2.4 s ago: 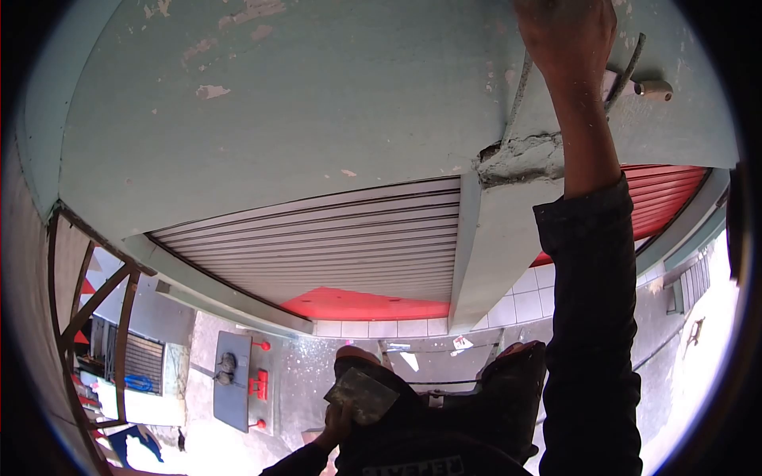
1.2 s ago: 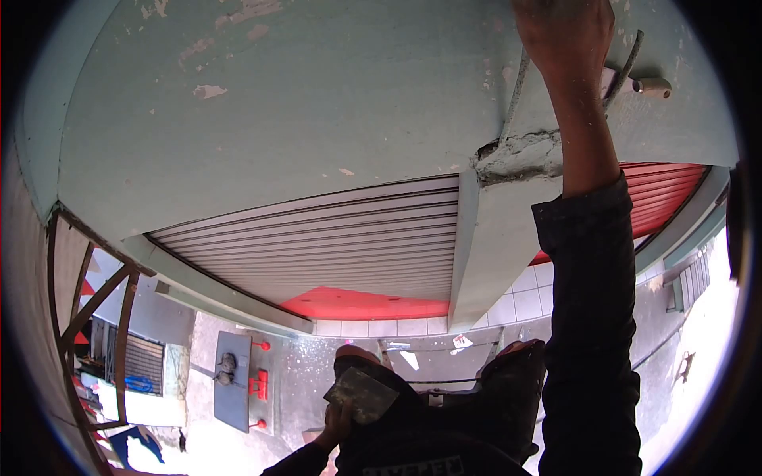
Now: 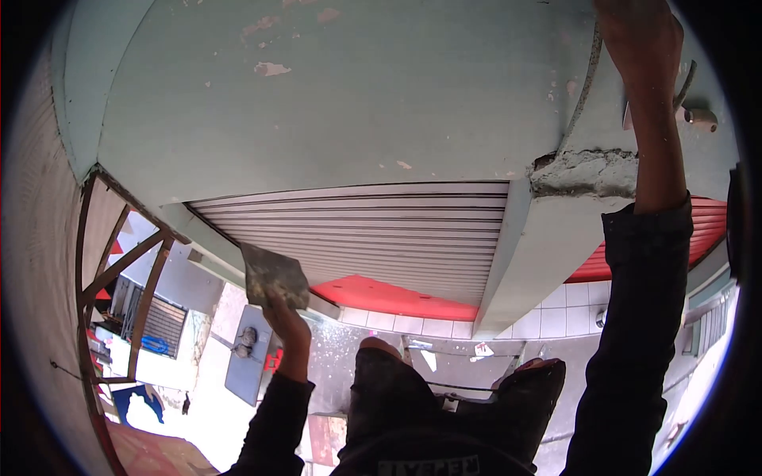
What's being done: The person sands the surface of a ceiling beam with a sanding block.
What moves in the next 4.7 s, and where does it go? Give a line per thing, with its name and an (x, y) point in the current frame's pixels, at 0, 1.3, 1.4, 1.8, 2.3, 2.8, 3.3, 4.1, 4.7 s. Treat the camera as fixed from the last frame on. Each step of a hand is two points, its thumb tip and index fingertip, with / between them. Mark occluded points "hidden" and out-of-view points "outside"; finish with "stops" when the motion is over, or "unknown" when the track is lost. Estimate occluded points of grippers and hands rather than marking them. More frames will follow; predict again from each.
worn sandpaper sanding block: (275, 277) (255, 17) (187, 33) outside (177, 13) outside outside (190, 18) (148, 60)
left hand: (270, 290)/(263, 279) (310, 34)/outside (217, 20)/(185, 3) outside (198, 28)/outside unknown

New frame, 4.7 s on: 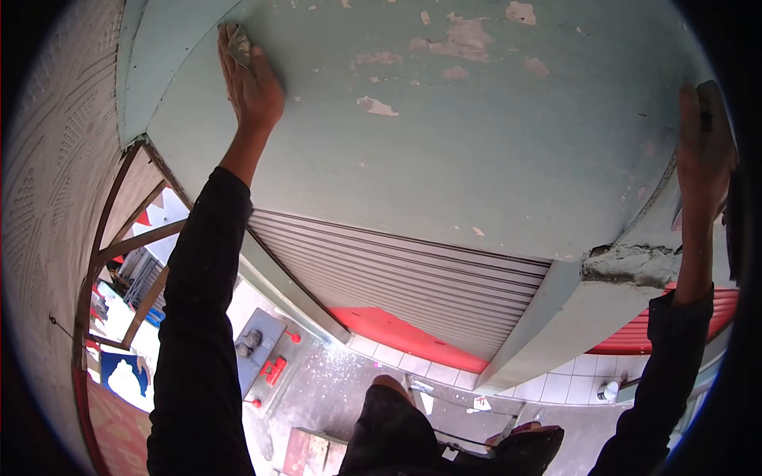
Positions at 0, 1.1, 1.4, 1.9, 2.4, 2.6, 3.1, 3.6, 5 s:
worn sandpaper sanding block: (237, 52) (261, 50) (280, 46) (266, 50) (247, 55) (296, 32) (576, 25) (296, 13) (538, 20)
left hand: (266, 44)/(244, 17) (299, 37)/(276, 3) (328, 32)/outside (309, 49)/(283, 7) (273, 52)/(257, 19) (348, 26)/outside (609, 74)/(641, 18) (333, 30)/outside (596, 46)/outside

